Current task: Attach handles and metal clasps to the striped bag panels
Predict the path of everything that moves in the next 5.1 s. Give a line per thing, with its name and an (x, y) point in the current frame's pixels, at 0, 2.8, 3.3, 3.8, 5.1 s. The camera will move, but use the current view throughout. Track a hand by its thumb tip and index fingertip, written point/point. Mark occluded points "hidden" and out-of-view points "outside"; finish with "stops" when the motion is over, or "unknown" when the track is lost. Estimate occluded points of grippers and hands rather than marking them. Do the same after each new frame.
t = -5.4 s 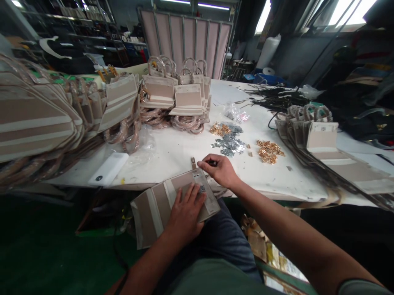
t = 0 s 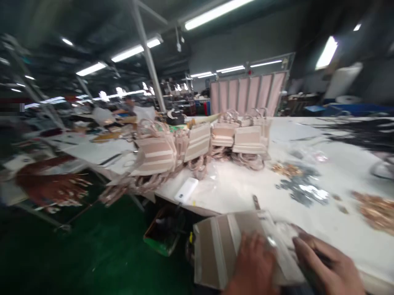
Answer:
tan striped bag panel with handles: hidden hidden (295, 260) (300, 253) (288, 249)
flat metal hand tool: hidden hidden (258, 202) (256, 195) (272, 272)

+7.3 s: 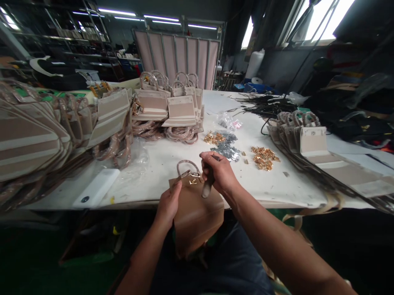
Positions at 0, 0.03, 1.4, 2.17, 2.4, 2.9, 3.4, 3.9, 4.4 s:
tan striped bag panel with handles: (196, 215) (197, 215) (196, 201) (197, 202) (197, 203) (197, 209) (199, 204) (202, 196) (206, 210)
flat metal hand tool: (208, 180) (207, 178) (190, 165) (190, 166) (189, 165) (203, 175) (221, 164) (236, 173) (254, 182)
left hand: (181, 180)/(184, 186) (181, 180)/(184, 187) (185, 179)/(187, 176) (186, 179)/(187, 177) (185, 179)/(187, 177) (186, 178)/(186, 175) (185, 177)/(186, 174) (180, 173)/(183, 168) (172, 182)/(174, 172)
right hand: (202, 154)/(204, 160) (201, 151)/(204, 157) (180, 146)/(182, 150) (180, 146)/(181, 152) (179, 146)/(181, 152) (203, 179)/(199, 175) (216, 170)/(216, 168) (226, 172)/(227, 170) (238, 180)/(238, 177)

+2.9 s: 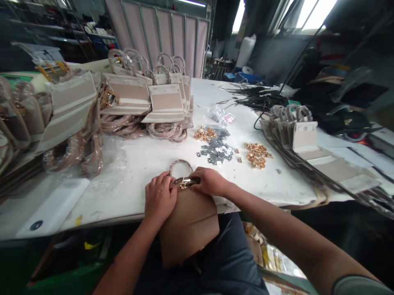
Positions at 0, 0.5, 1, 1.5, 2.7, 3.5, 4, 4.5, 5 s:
tan striped bag panel with handles: (188, 221) (190, 215) (194, 211) (198, 235) hidden outside (215, 241) (219, 224) (220, 221)
flat metal hand tool: (195, 180) (214, 167) (232, 179) (255, 195) hidden (271, 267) (211, 197) (197, 180) (203, 169)
left hand: (174, 184)/(175, 181) (173, 183)/(174, 180) (166, 183)/(169, 175) (153, 201)/(158, 183) unknown
right hand: (194, 185)/(189, 180) (209, 174)/(209, 171) (221, 179)/(222, 176) (237, 195)/(236, 187) unknown

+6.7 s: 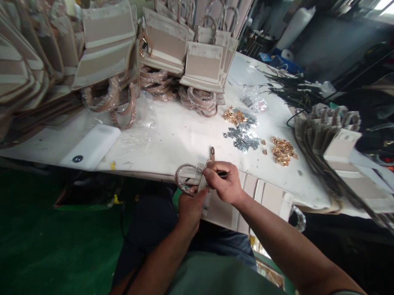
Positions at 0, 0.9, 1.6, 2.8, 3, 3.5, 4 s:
tan striped bag panel with handles: (241, 203) (249, 206) (249, 204) (244, 201) (244, 202) (241, 199) (238, 194)
flat metal hand tool: (220, 174) (222, 171) (222, 171) (234, 163) (236, 162) (260, 141) (256, 143)
left hand: (210, 186)/(207, 190) (213, 190)/(208, 187) (212, 182)/(213, 167) (210, 181)/(212, 165) (207, 180)/(210, 163) (205, 179)/(208, 163) (204, 177)/(207, 162)
right hand: (204, 168)/(216, 184) (218, 172)/(216, 170) (222, 172)/(220, 173) (219, 175)/(215, 173) (235, 161)/(231, 162) (257, 144)/(256, 139) (254, 144)/(250, 139)

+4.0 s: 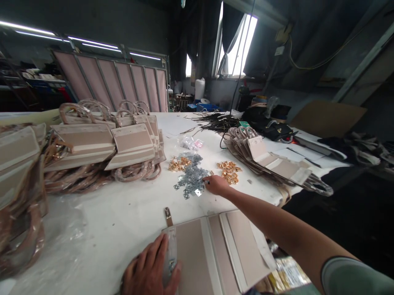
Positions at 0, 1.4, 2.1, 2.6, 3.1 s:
tan striped bag panel with handles: (214, 254) (222, 271) (218, 277) (217, 269) (218, 265)
flat metal hand tool: (208, 182) (177, 230) (178, 228) (179, 226) (180, 225)
small silver backing plate: (204, 179) (169, 242) (172, 239) (169, 236) (170, 233)
left hand: (169, 262)/(168, 237) (176, 269)/(168, 243) (176, 272)/(168, 245) (165, 241)/(163, 245) (173, 235)/(163, 249)
right hand: (207, 185)/(203, 181) (175, 244)/(171, 245) (176, 241)/(176, 237) stops

